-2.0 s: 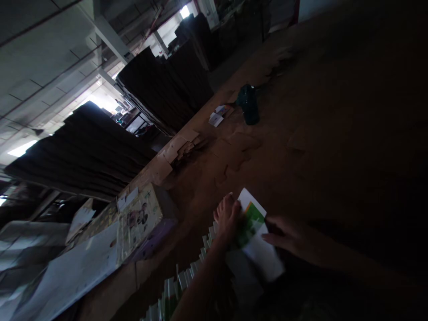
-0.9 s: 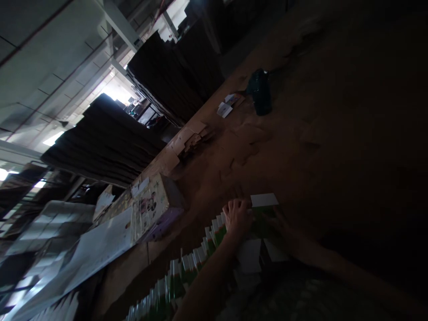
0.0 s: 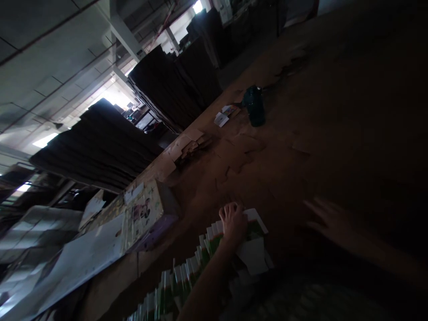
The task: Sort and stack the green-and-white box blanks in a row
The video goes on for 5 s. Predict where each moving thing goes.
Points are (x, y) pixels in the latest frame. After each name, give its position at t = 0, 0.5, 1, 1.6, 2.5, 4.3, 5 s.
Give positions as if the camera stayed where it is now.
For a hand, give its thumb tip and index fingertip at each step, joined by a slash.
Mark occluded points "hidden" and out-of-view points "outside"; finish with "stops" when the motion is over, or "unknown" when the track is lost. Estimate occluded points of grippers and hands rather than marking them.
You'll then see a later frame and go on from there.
green-and-white box blank: hidden hidden hidden (250, 239) (255, 249) hidden hidden
left hand: (241, 215)/(242, 210) (239, 217)/(242, 219) (249, 220)/(246, 210) (238, 203)/(237, 199) (242, 218)/(244, 220) (239, 211)/(242, 213) (251, 219)/(247, 203)
right hand: (299, 218)/(296, 210) (264, 243)/(258, 223) (264, 242)/(256, 223) (263, 237)/(267, 248) (294, 216)/(285, 213) (278, 219)/(269, 209) (278, 236)/(268, 216)

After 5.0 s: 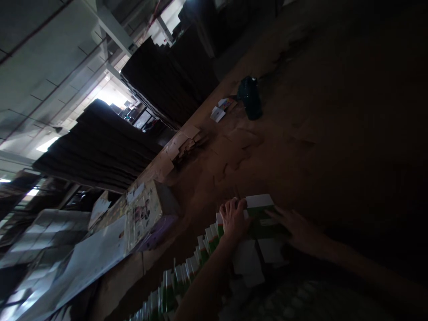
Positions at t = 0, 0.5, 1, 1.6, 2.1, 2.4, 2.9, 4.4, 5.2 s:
green-and-white box blank: hidden (252, 226) (254, 237) (262, 233) (265, 230) hidden hidden hidden hidden
green-and-white box blank: hidden hidden hidden hidden hidden (249, 227) (264, 230) hidden hidden
left hand: (250, 216)/(245, 201) (236, 199)/(234, 191) (240, 208)/(243, 210) (248, 211)/(247, 207) (252, 208)/(246, 194) (240, 203)/(239, 198) (241, 206)/(243, 208) (246, 205)/(249, 207) (251, 204)/(248, 199)
right hand: (277, 232)/(267, 212) (263, 228)/(268, 236) unknown

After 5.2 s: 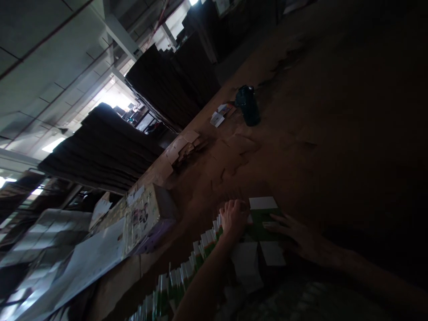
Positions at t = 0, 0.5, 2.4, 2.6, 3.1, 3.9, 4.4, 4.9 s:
green-and-white box blank: hidden hidden hidden hidden (255, 232) (269, 234) (274, 231) (275, 227)
left hand: (246, 210)/(244, 205) (254, 220)/(245, 198) (252, 213)/(248, 208) (262, 219)/(254, 201) (246, 200)/(242, 194) (251, 209)/(252, 212) (266, 217)/(259, 198) (251, 207)/(251, 198)
right hand: (275, 242)/(263, 227) (271, 240)/(269, 213) (272, 238)/(264, 220) (296, 227)/(284, 210) (265, 235)/(278, 254) (281, 237)/(272, 219) (310, 228)/(294, 210) (293, 211)/(296, 222)

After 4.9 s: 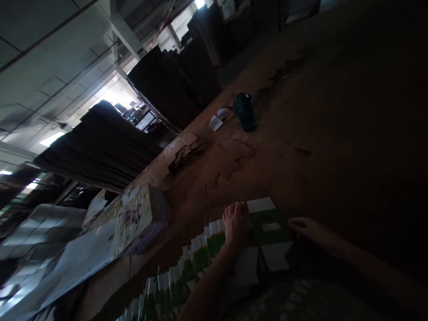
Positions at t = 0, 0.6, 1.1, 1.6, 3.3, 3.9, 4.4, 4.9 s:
green-and-white box blank: hidden hidden hidden hidden (261, 245) (268, 237) hidden hidden
green-and-white box blank: hidden hidden hidden hidden hidden hidden (254, 228) (265, 237)
left hand: (244, 213)/(245, 205) (250, 223)/(251, 206) (240, 205)/(238, 201) (241, 213)/(244, 217) (247, 212)/(247, 215) (258, 218)/(254, 203) (244, 201)/(242, 196) (248, 208)/(250, 211)
right hand: (284, 220)/(287, 231) (298, 229)/(293, 223) (264, 236)/(271, 247) unknown

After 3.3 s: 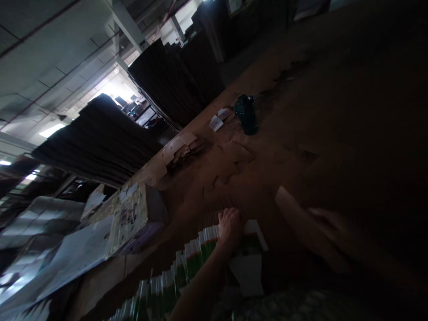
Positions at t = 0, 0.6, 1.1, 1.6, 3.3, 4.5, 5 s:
green-and-white box blank: (254, 251) (262, 244) hidden hidden hidden hidden hidden
green-and-white box blank: hidden hidden (248, 236) (259, 243) hidden hidden hidden
green-and-white box blank: hidden hidden hidden hidden hidden (254, 240) (264, 236)
left hand: (243, 217)/(243, 220) (253, 224)/(250, 208) (240, 207)/(238, 201) (243, 213)/(245, 216) (244, 213)/(247, 215) (249, 211)/(244, 207) (245, 210)/(249, 214)
right hand: (305, 216)/(293, 214) (288, 242)/(275, 225) (261, 237)/(270, 252) unknown

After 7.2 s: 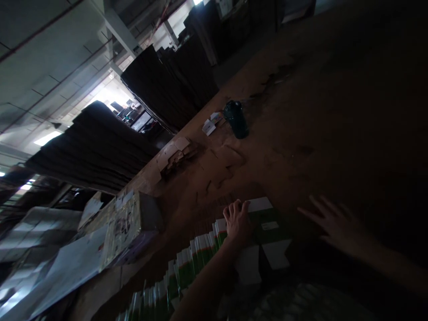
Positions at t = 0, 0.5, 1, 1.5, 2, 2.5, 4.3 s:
green-and-white box blank: hidden (254, 235) (261, 239) (265, 236) hidden hidden hidden
green-and-white box blank: hidden hidden hidden hidden (249, 236) (255, 243) hidden
left hand: (256, 219)/(249, 202) (241, 209)/(237, 204) (240, 213)/(242, 215) (257, 220)/(252, 201) (242, 201)/(240, 198) (245, 210)/(247, 213) (247, 207)/(249, 210)
right hand: (314, 228)/(297, 211) (273, 230)/(279, 237) (272, 231)/(264, 216) (290, 235)/(279, 219) (264, 237)/(272, 250) unknown

